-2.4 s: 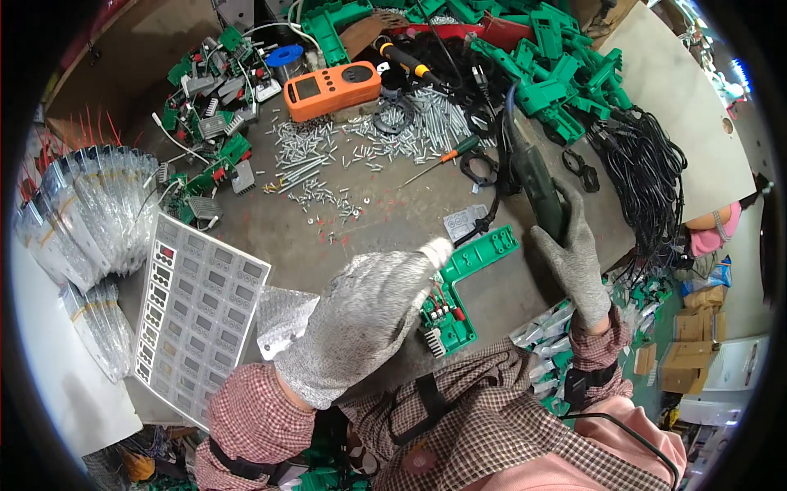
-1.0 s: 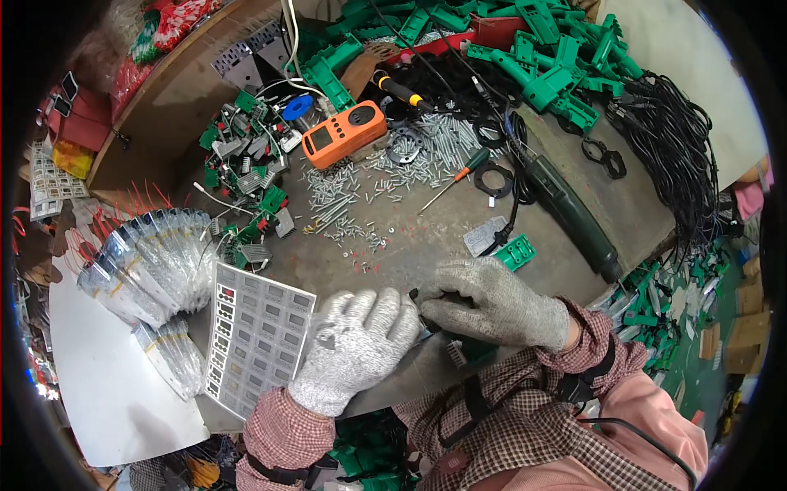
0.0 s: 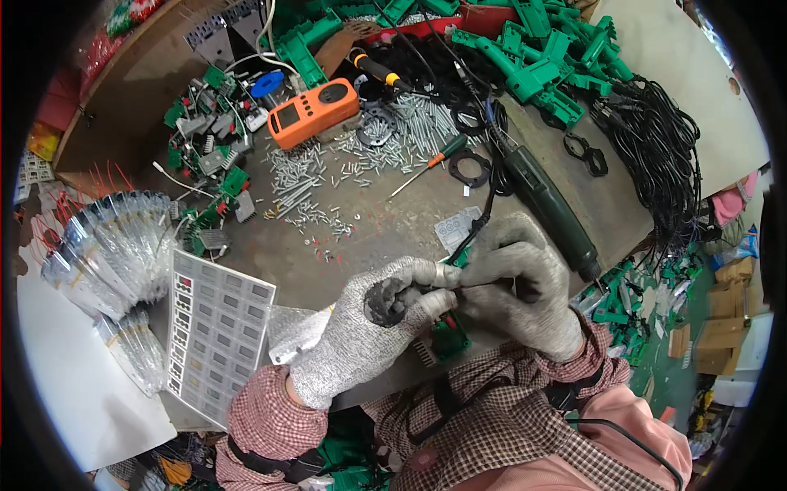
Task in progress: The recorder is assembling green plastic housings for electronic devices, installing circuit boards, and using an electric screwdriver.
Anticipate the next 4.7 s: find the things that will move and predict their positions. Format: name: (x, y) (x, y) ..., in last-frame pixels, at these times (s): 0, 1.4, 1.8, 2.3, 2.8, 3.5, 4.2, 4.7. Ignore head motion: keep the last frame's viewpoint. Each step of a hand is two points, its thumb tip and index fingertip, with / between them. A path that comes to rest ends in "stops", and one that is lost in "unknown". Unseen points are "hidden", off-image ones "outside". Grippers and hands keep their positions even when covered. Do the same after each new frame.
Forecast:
dark green electric screwdriver: (550, 211) (541, 193) (620, 170) (556, 304) (536, 367) (450, 146) (522, 199) (541, 207)
green housing assembly with metal blade: (448, 329) (443, 309) (443, 309) (447, 280) (455, 272) (433, 306) (428, 312) (428, 312)
left hand: (443, 302)/(442, 271) (410, 317)/(413, 303) (415, 318)/(418, 306) (423, 313)/(428, 300) (430, 327)/(440, 289) (436, 329)/(411, 270) (380, 276)/(376, 253) (395, 300)/(394, 263)
right hand: (463, 296)/(462, 264) (548, 219)/(567, 191) (623, 190)/(609, 151) (582, 361)/(509, 202) (498, 375)/(448, 243) (402, 164)/(433, 113) (510, 216)/(514, 119) (540, 226)/(525, 118)

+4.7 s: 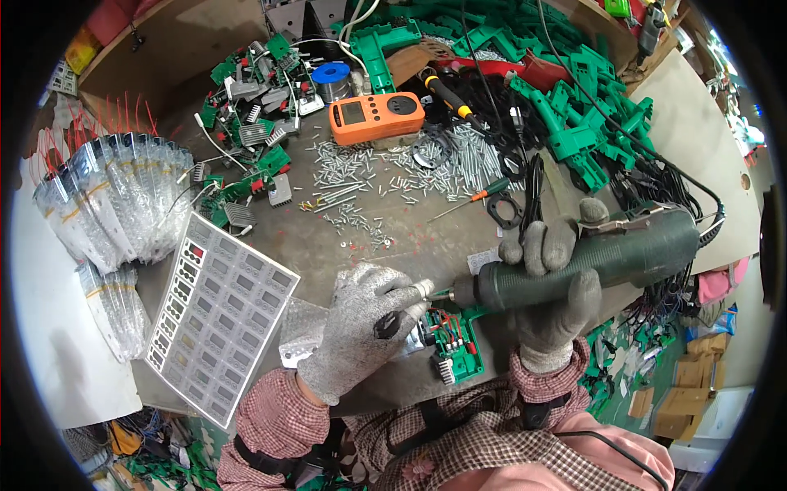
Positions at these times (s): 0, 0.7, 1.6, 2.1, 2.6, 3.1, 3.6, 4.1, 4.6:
dark green electric screwdriver: (584, 264) (592, 294) (602, 328) (583, 365) (589, 227) (594, 249) stops
green housing assembly with metal blade: (451, 338) (453, 329) (462, 331) (452, 330) (474, 330) (460, 378) (460, 378) (460, 378) (456, 302)
sheet of grey labels: (221, 317) (221, 317) (221, 317) (221, 317) (221, 317) (225, 320) (240, 348) (252, 329) (205, 312)
left hand: (420, 318)/(429, 284) (442, 371)/(459, 266) (434, 381)/(470, 287) (443, 379)/(478, 284) (398, 360)/(405, 315) (197, 247)/(173, 200) (201, 261)/(190, 194) (211, 238)/(207, 190) (410, 385)/(397, 313)
right hand: (590, 280)/(586, 191) (583, 326)/(577, 237) (551, 380)/(542, 286) (479, 394)/(505, 332) (590, 262)/(602, 221) (233, 244)/(183, 232) (238, 265)/(176, 249) (253, 259)/(206, 243) (486, 318)/(487, 311)

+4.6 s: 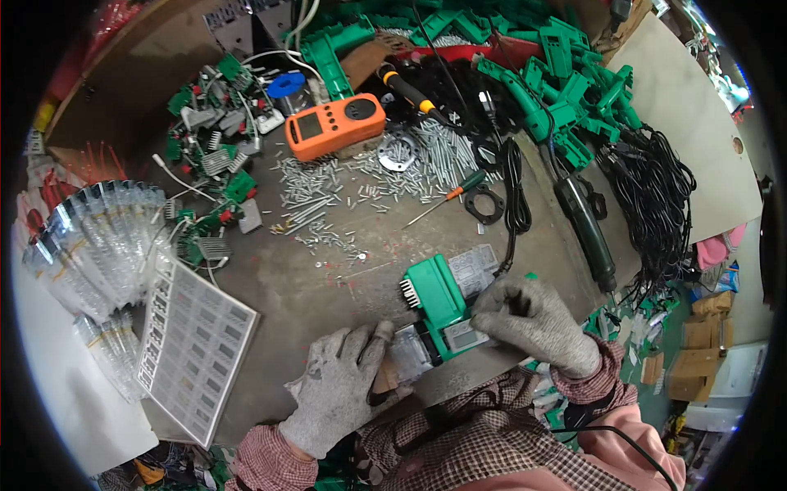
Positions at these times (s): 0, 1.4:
left hand: (408, 394)/(386, 326) (404, 385)/(438, 351)
right hand: (475, 325)/(476, 315) (484, 355)/(472, 332)

